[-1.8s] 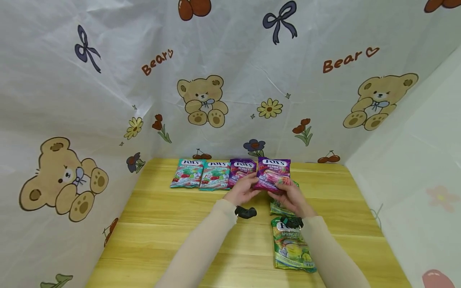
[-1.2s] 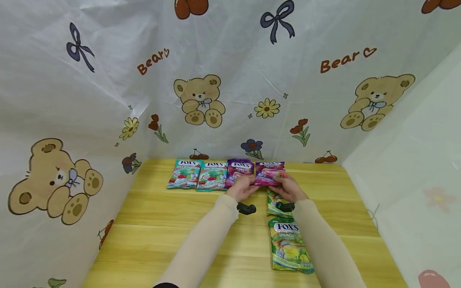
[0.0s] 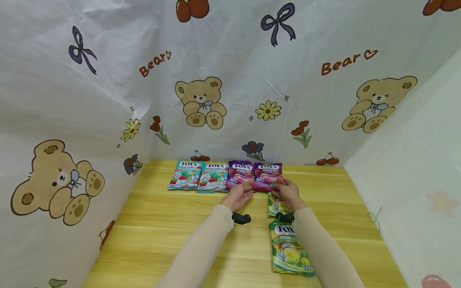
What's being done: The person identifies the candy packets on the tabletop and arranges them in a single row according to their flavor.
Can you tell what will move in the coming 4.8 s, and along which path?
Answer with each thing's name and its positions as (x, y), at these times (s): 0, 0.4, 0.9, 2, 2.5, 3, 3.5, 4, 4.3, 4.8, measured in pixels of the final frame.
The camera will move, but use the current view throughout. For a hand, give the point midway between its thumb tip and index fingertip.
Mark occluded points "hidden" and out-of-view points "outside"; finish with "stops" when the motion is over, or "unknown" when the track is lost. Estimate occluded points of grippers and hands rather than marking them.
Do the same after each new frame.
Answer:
green Fox's candy packet: (278, 204) (278, 204) (278, 204) (285, 201) (288, 207) (297, 208) (300, 199) (304, 184) (303, 177) (300, 175)
left hand: (252, 185) (254, 193) (264, 201) (276, 204) (281, 208) (287, 208) (288, 201) (293, 187) stops
right hand: (284, 183) (291, 189) (306, 199) (297, 199) (301, 204) (311, 205) (312, 201) (316, 189) (315, 180) (311, 179)

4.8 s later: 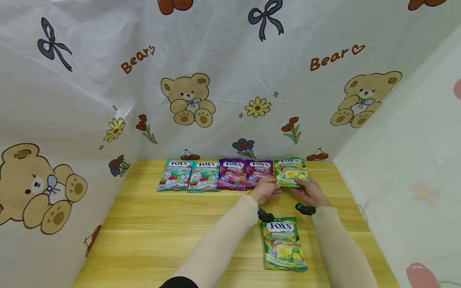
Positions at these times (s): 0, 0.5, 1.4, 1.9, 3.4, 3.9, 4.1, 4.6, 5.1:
green Fox's candy packet: (284, 243) (284, 243) (284, 243) (284, 243) (284, 243) (280, 245) (278, 244) (277, 241) (281, 227)
left hand: (282, 184) (281, 190) (280, 190) (275, 194) (257, 240) (264, 248) (268, 249) (270, 249) (274, 235)
right hand: (302, 175) (300, 182) (306, 181) (312, 189) (306, 238) (295, 245) (290, 245) (289, 245) (291, 234)

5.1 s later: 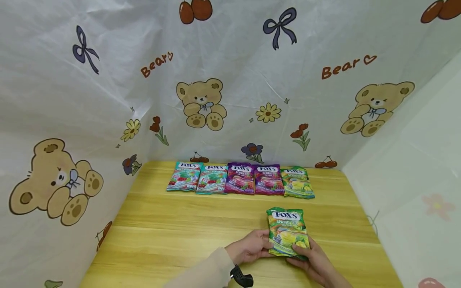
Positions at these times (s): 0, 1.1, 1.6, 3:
green Fox's candy packet: (288, 233) (311, 189) (319, 182) (327, 188)
left hand: (281, 240) (298, 200) (305, 196) (315, 200)
right hand: (298, 239) (321, 197) (329, 188) (337, 197)

